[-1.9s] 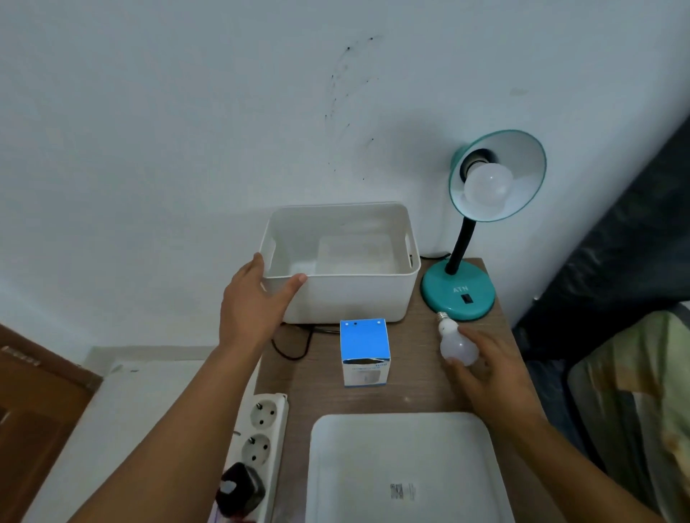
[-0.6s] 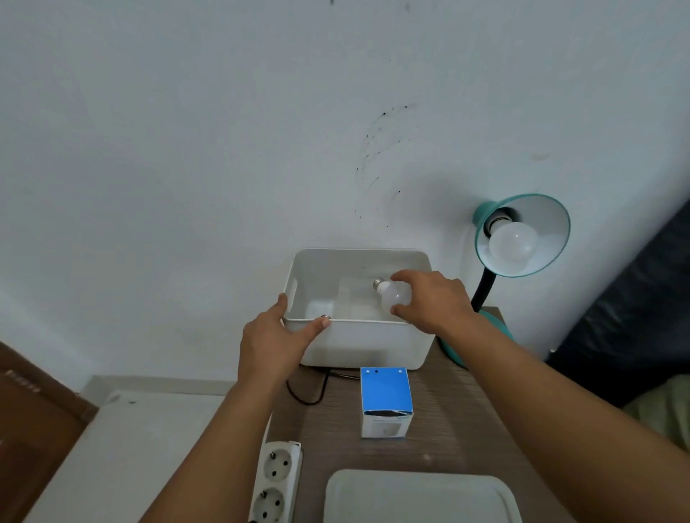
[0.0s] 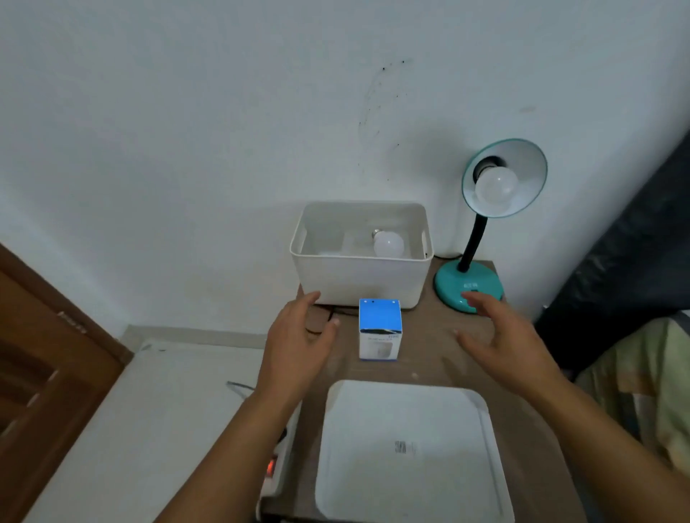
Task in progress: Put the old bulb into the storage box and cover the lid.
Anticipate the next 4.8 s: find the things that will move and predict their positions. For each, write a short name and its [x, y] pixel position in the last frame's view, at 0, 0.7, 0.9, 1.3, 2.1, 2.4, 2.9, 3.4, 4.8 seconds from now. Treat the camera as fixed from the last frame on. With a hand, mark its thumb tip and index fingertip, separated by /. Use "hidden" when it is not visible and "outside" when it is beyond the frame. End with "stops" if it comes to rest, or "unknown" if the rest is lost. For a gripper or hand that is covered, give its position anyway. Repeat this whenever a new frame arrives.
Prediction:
white storage box lid: [410, 451] [409, 443] [408, 444] [414, 432] [379, 272] [372, 237] [365, 233] stops
left hand: [333, 316]/[318, 288] [366, 508]/[327, 428] outside/[329, 432] [374, 518]/[328, 424] [336, 318]/[295, 253] [331, 271]/[297, 219] [327, 260]/[297, 218] [327, 258]/[303, 236] [316, 266]/[307, 241]
right hand: [455, 333]/[464, 294] [469, 521]/[482, 448] outside/[482, 453] outside/[507, 440] [430, 323]/[466, 256] [411, 274]/[448, 223] [398, 263]/[435, 222] [397, 261]/[431, 220] [405, 274]/[433, 234]

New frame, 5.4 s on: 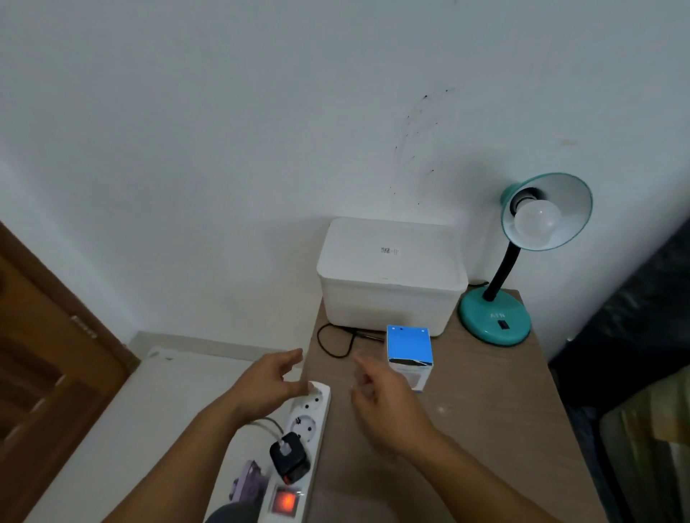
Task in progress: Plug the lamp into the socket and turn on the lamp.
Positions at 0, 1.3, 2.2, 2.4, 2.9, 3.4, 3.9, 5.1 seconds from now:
blue and white bulb carton: [410, 355] [425, 344] [424, 352] [433, 357] stops
black lamp plug with cord: [371, 336] [364, 336] [349, 353] [364, 363] [353, 369] [326, 376] [306, 390] [304, 397]
left hand: [314, 384]/[303, 345] [303, 410]/[308, 377] [305, 411]/[309, 377] [305, 410]/[310, 377] [307, 411]/[311, 377] [304, 412]/[309, 385] stops
right hand: [354, 383]/[352, 346] [362, 368]/[371, 338] [361, 378]/[351, 350] [368, 374]/[367, 357] [354, 367]/[352, 367] [325, 364]/[322, 360] [312, 378]/[305, 383] [308, 381]/[297, 383]

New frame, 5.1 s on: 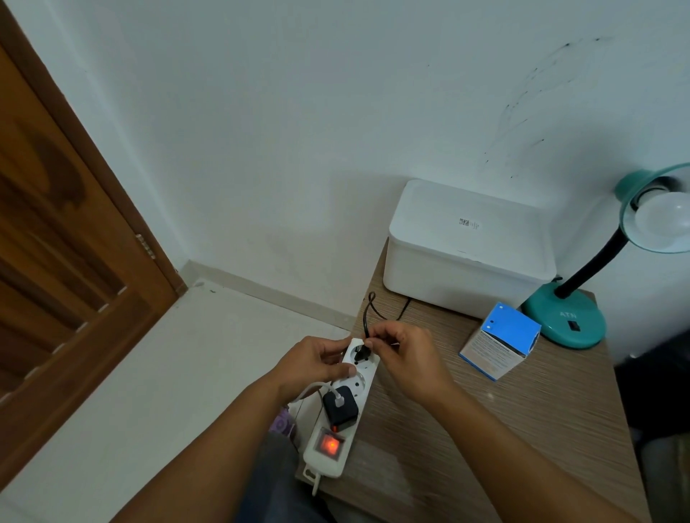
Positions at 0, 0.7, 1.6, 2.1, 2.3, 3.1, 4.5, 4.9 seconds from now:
left hand: [354, 371]/[363, 344] [354, 370]/[362, 346] [352, 351]/[351, 335] [455, 335]/[459, 312] [528, 400]/[528, 370] [567, 371]/[561, 324] [564, 357]/[552, 318] [562, 357]/[550, 317]
right hand: [369, 338]/[360, 338] [363, 348]/[357, 348] [393, 365]/[385, 347] [512, 401]/[507, 384] [562, 418]/[558, 393] [598, 370]/[611, 338] [573, 355]/[580, 322] [568, 352]/[579, 321]

